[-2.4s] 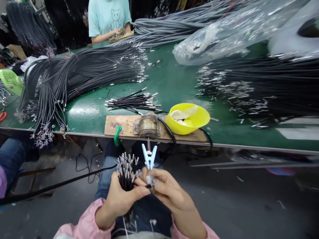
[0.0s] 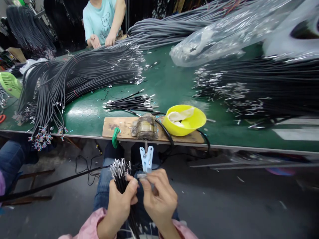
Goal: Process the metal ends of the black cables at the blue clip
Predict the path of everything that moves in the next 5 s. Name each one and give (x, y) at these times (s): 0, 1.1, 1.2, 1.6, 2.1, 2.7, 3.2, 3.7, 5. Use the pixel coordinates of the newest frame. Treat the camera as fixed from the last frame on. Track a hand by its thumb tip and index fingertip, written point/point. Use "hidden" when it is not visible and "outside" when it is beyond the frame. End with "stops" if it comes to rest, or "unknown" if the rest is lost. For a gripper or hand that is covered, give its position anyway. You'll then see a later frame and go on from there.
bundle of short black cables with metal ends: (123, 186) (123, 183) (121, 184) (122, 177) (121, 184) (124, 185) (126, 185) (126, 187) (121, 181)
left hand: (134, 179)/(133, 183) (144, 188)/(135, 184) (144, 189)/(137, 188) (144, 180)/(134, 177) (143, 186)/(139, 183) (141, 186)/(138, 186) (137, 181)/(137, 187) (144, 186)/(132, 185) (145, 186)/(140, 186)
right hand: (142, 175)/(140, 186) (146, 171)/(151, 178) (149, 157)/(148, 165) (149, 149)/(138, 153) (155, 165)/(150, 167) (144, 175)/(146, 182) (143, 177)/(139, 181) (144, 177)/(145, 186) (153, 150)/(144, 160)

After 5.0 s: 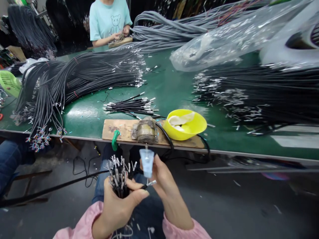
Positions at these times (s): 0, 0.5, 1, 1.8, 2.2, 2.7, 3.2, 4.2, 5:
bundle of short black cables with metal ends: (120, 185) (126, 191) (127, 192) (123, 191) (124, 192) (125, 191) (122, 190) (120, 181) (126, 194)
left hand: (145, 191)/(139, 190) (143, 194)/(145, 199) (144, 198)/(135, 202) (137, 182)/(132, 190) (139, 189)/(135, 197) (144, 191)/(134, 194) (136, 186)/(134, 192) (143, 183)/(136, 184) (144, 199)/(139, 204)
right hand: (153, 154)/(143, 163) (137, 183)/(136, 188) (136, 182)/(135, 190) (143, 183)/(143, 196) (145, 181)/(137, 186) (143, 183)/(145, 191) (142, 181)/(140, 182) (144, 148)/(148, 165) (136, 188)/(134, 193)

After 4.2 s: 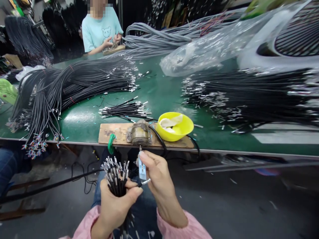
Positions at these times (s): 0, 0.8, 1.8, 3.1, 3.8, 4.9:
bundle of short black cables with metal ends: (118, 185) (124, 198) (124, 198) (117, 195) (117, 190) (116, 188)
left hand: (139, 186)/(133, 187) (142, 203)/(137, 207) (142, 199)/(134, 204) (137, 191)/(135, 201) (141, 199)/(136, 201) (140, 192)/(133, 192)
right hand: (138, 151)/(144, 167) (133, 192)/(131, 197) (142, 188)/(141, 194) (140, 187)/(140, 197) (142, 190)/(139, 193) (153, 158)/(153, 176)

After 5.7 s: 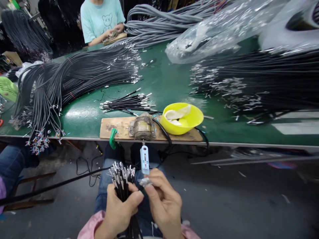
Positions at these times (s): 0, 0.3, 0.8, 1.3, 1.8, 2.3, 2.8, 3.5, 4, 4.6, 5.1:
bundle of short black cables with metal ends: (123, 190) (124, 190) (121, 187) (118, 185) (120, 177) (117, 185) (122, 189) (122, 189) (124, 190) (119, 186) (118, 177)
left hand: (141, 191)/(135, 195) (137, 187)/(135, 195) (141, 189)/(136, 194) (143, 194)/(138, 195) (141, 183)/(134, 181) (139, 186)/(138, 182) (144, 192)/(133, 186) (133, 184)/(130, 189) (141, 189)/(133, 191) (141, 191)/(136, 190) (140, 180)/(136, 180)
right hand: (145, 181)/(142, 189) (143, 182)/(138, 183) (143, 185)/(141, 192) (143, 165)/(147, 173) (139, 147)/(145, 161) (157, 159)/(159, 176) (142, 177)/(142, 190) (141, 179)/(135, 183) (140, 181)/(141, 187) (146, 162)/(143, 169) (140, 146)/(147, 160)

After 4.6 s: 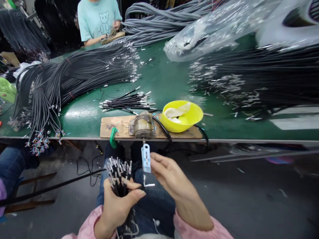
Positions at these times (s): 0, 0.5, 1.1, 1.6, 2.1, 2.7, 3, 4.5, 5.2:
bundle of short black cables with metal ends: (120, 185) (119, 176) (119, 183) (123, 187) (123, 188) (123, 186) (122, 186) (118, 186) (122, 184)
left hand: (142, 189)/(137, 188) (141, 179)/(137, 178) (142, 185)/(142, 185) (143, 189)/(140, 191) (143, 189)/(141, 192) (139, 182)/(142, 191) (136, 182)/(138, 193) (137, 180)/(136, 189) (133, 178)/(133, 187)
right hand: (146, 161)/(144, 167) (141, 144)/(147, 159) (161, 155)/(161, 172) (140, 177)/(141, 187) (139, 173)/(143, 184) (140, 176)/(139, 183) (145, 177)/(138, 176) (150, 174)/(149, 182) (142, 178)/(139, 181)

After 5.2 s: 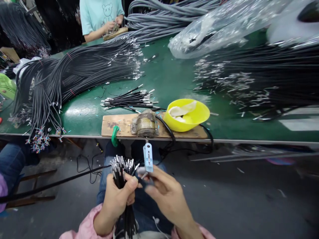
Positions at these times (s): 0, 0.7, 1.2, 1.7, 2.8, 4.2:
bundle of short black cables with metal ends: (123, 183) (118, 182) (120, 174) (120, 177) (117, 183) (123, 180)
left hand: (134, 177)/(134, 186) (144, 188)/(137, 189) (145, 177)/(139, 178) (145, 185)/(139, 185) (142, 191)/(138, 191) (129, 167)/(134, 169)
right hand: (143, 177)/(141, 180) (148, 145)/(149, 161) (143, 142)/(150, 159) (160, 149)/(156, 168) (149, 160)/(142, 167) (139, 183)/(131, 183)

